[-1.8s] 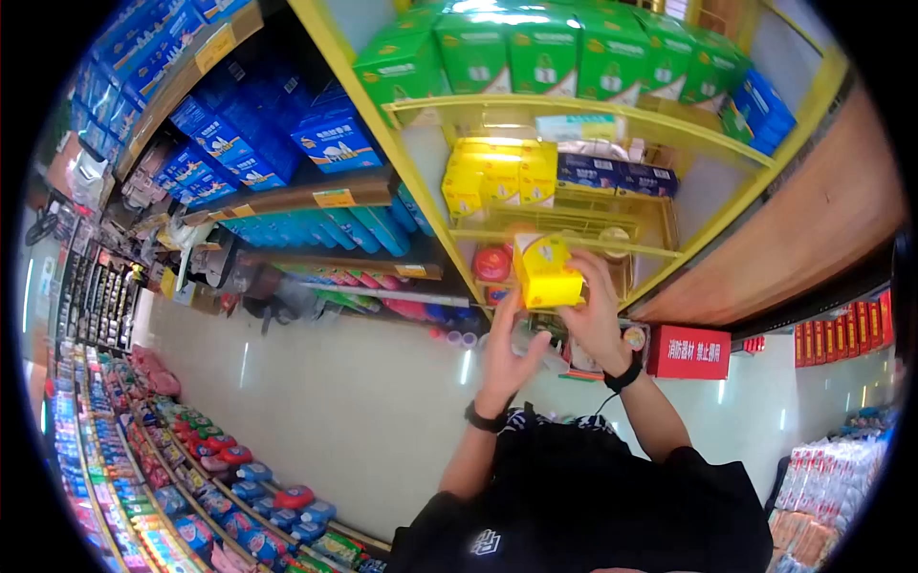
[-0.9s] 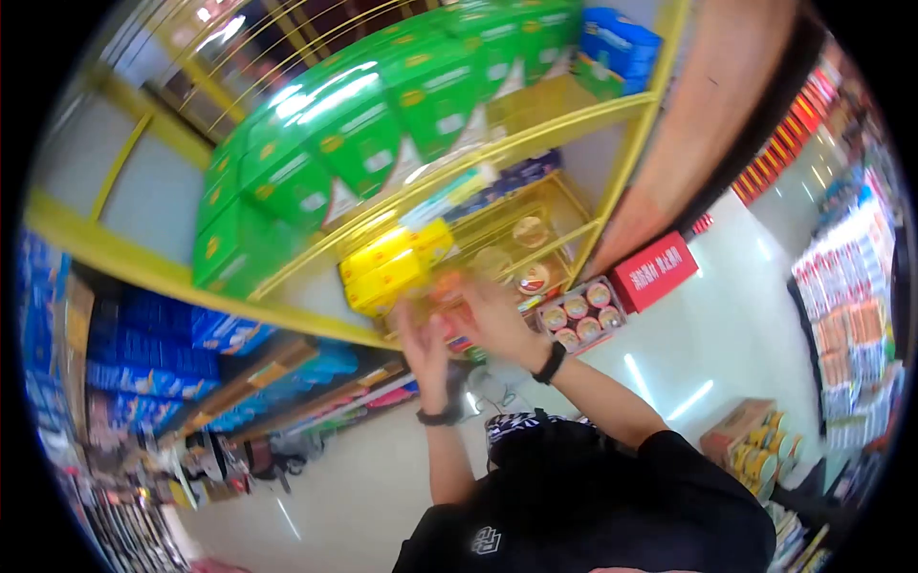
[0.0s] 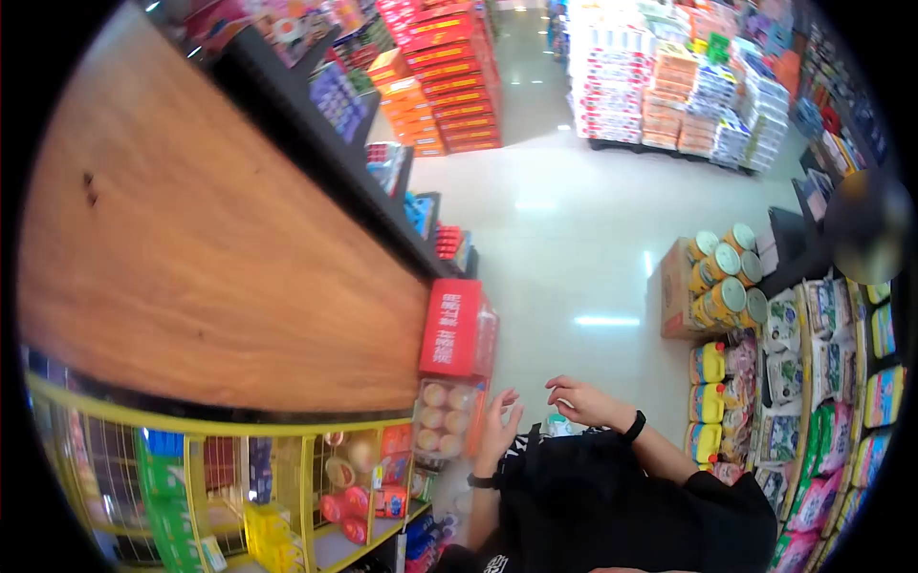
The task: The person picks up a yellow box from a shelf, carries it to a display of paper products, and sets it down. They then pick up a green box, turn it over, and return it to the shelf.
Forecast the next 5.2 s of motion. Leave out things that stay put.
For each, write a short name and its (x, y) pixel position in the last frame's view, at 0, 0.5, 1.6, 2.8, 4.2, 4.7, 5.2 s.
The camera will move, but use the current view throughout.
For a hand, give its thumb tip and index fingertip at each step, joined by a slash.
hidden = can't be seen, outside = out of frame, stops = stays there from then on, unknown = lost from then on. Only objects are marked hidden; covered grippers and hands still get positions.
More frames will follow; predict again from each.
left hand: (523, 404)/(514, 387) (600, 339)/(600, 326) (678, 163)/(680, 163) (688, 86)/(689, 86) (702, 52)/(697, 37) (697, 51)/(696, 45) (699, 64)/(700, 57)
right hand: (559, 404)/(553, 401) (609, 345)/(600, 338) (680, 168)/(674, 164) (693, 89)/(691, 85) (712, 76)/(713, 78) (702, 65)/(702, 65) (702, 65)/(703, 56)

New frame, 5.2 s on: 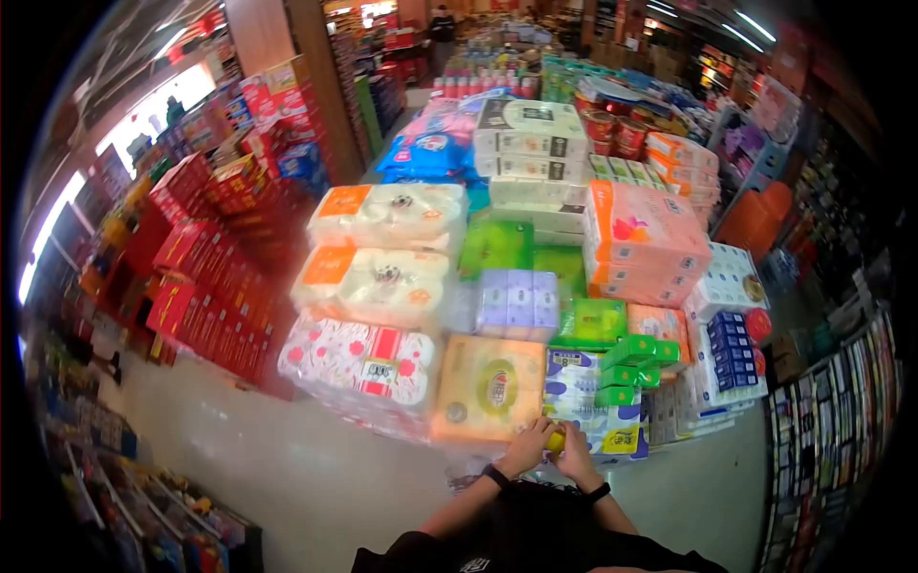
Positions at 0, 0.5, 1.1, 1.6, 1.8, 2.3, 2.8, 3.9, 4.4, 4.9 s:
small yellow box: (555, 441) (537, 476) (500, 500) (350, 561) outside outside outside hidden hidden hidden
left hand: (543, 441)/(559, 421) (532, 487)/(518, 467) (496, 523)/(485, 505) outside/(359, 555) outside outside outside unknown
right hand: (549, 446)/(568, 416) (544, 486)/(550, 449) (514, 518)/(509, 480) (373, 566)/(356, 534) outside/(310, 556) outside outside/(221, 572) unknown

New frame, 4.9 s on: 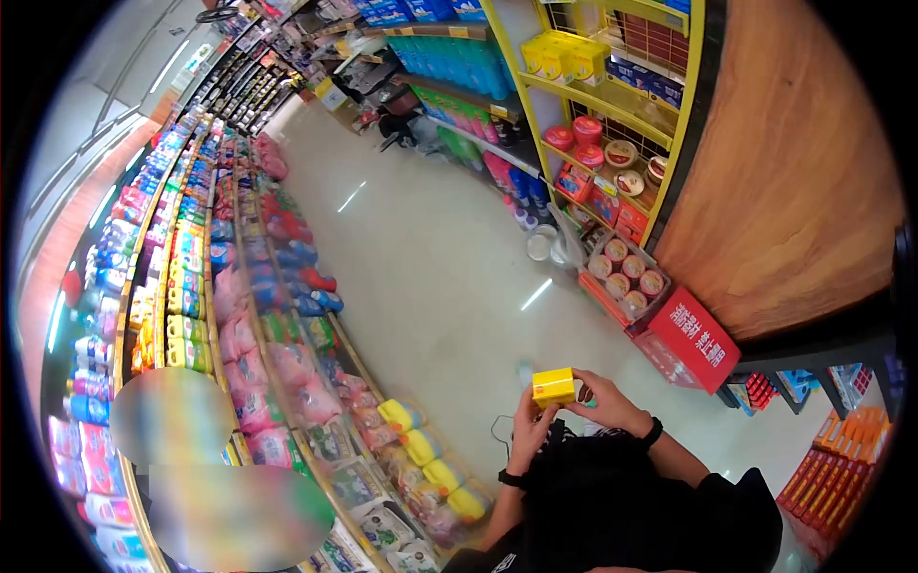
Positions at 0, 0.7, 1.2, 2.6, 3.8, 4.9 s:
small yellow box: (554, 387) (488, 249) (524, 161) (575, 61) hidden hidden
left hand: (553, 400)/(538, 378) (498, 268)/(489, 241) (514, 194)/(513, 147) (541, 100)/(563, 89) (499, 335)/(508, 345) (507, 508)/(507, 511)
right hand: (569, 405)/(566, 367) (492, 265)/(496, 238) (531, 190)/(548, 168) (562, 97)/(584, 79) (488, 332)/(499, 334) (502, 501)/(513, 506)

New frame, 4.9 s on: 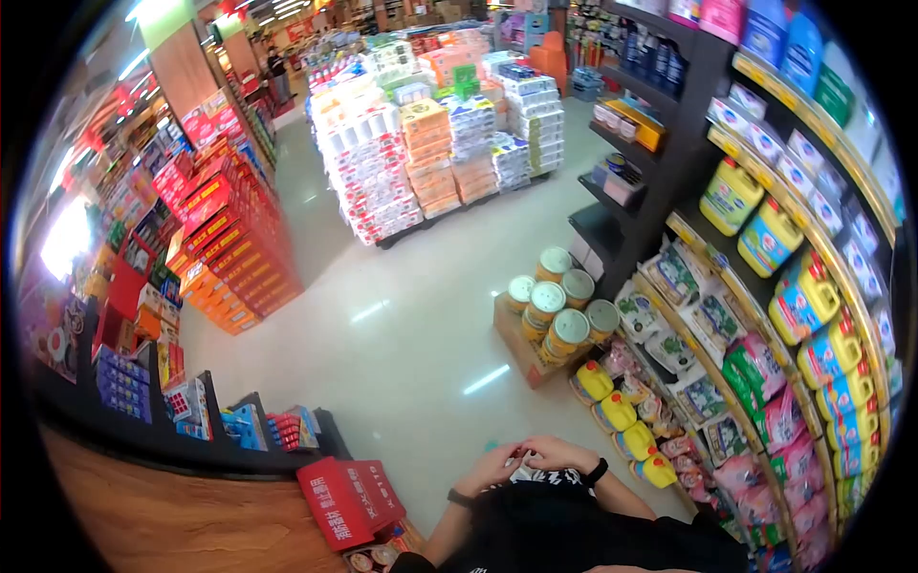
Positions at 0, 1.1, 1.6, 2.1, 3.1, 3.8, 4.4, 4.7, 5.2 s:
left hand: (523, 453)/(525, 445) (444, 268)/(442, 265) (434, 215)/(435, 214) (427, 187)/(428, 189) (471, 128)/(474, 127) (471, 108)/(461, 108) (468, 102)/(454, 99) (468, 103)/(457, 105) (473, 105)/(461, 109)
right hand: (527, 461)/(518, 451) (446, 278)/(439, 274) (434, 218)/(433, 216) (425, 192)/(424, 189) (474, 126)/(474, 127) (485, 106)/(485, 99) (475, 111)/(473, 109) (475, 107)/(470, 107) (479, 118)/(471, 118)

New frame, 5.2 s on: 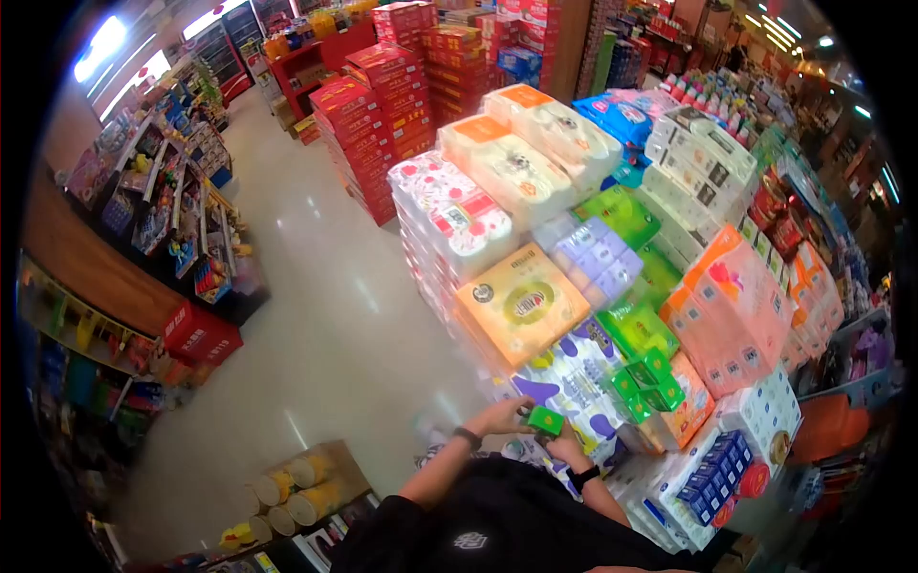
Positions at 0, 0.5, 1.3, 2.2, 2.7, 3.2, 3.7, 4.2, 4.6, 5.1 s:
small green box: (545, 421) (410, 373) (232, 335) (184, 331) (147, 362) (138, 391) (122, 400) (114, 391) (93, 390) (59, 346)
left hand: (535, 427)/(534, 399) (405, 380)/(404, 359) (245, 347)/(240, 339) (197, 329)/(183, 341) (154, 360)/(148, 375) (142, 388)/(141, 405) (128, 400)/(126, 412) (121, 395)/(118, 399) (99, 395)/(91, 393) (62, 359)/(54, 354)
right hand: (538, 435)/(546, 414) (415, 400)/(420, 379) (253, 345)/(252, 323) (191, 330)/(189, 321) (149, 359)/(145, 358) (140, 388)/(137, 389) (121, 398)/(118, 397) (112, 389)/(110, 383) (92, 388)/(87, 384) (59, 345)/(54, 348)

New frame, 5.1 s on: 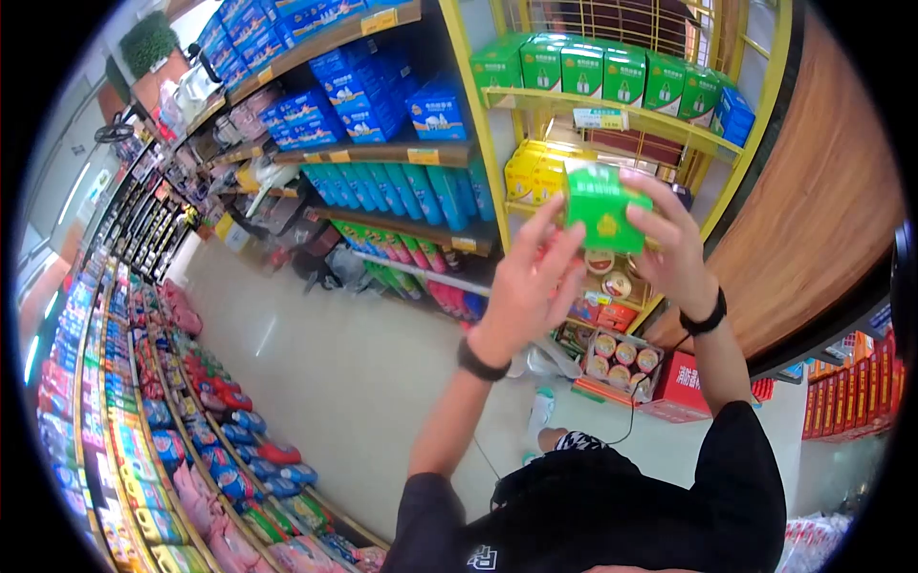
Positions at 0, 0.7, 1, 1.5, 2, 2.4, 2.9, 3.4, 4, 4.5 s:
small green box: (607, 209) (541, 75) (545, 77) (551, 76) (542, 75) (542, 75) hidden hidden hidden hidden
left hand: (576, 262)/(576, 212) (552, 101)/(526, 50) (558, 105)/(534, 53) (539, 106)/(526, 53) (508, 245)/(517, 222) (498, 409)/(508, 411) (565, 475)/(573, 476) (607, 522)/(610, 518) (666, 555)/(661, 552) (695, 561)/(689, 564)
right hand: (633, 220)/(625, 205) (552, 72)/(556, 45) (555, 77)/(559, 51) (538, 85)/(565, 79) (545, 271)/(547, 262) (505, 426)/(507, 413) (568, 477)/(571, 470) (608, 525)/(614, 515) (662, 557)/(666, 550) (700, 568)/(705, 559)

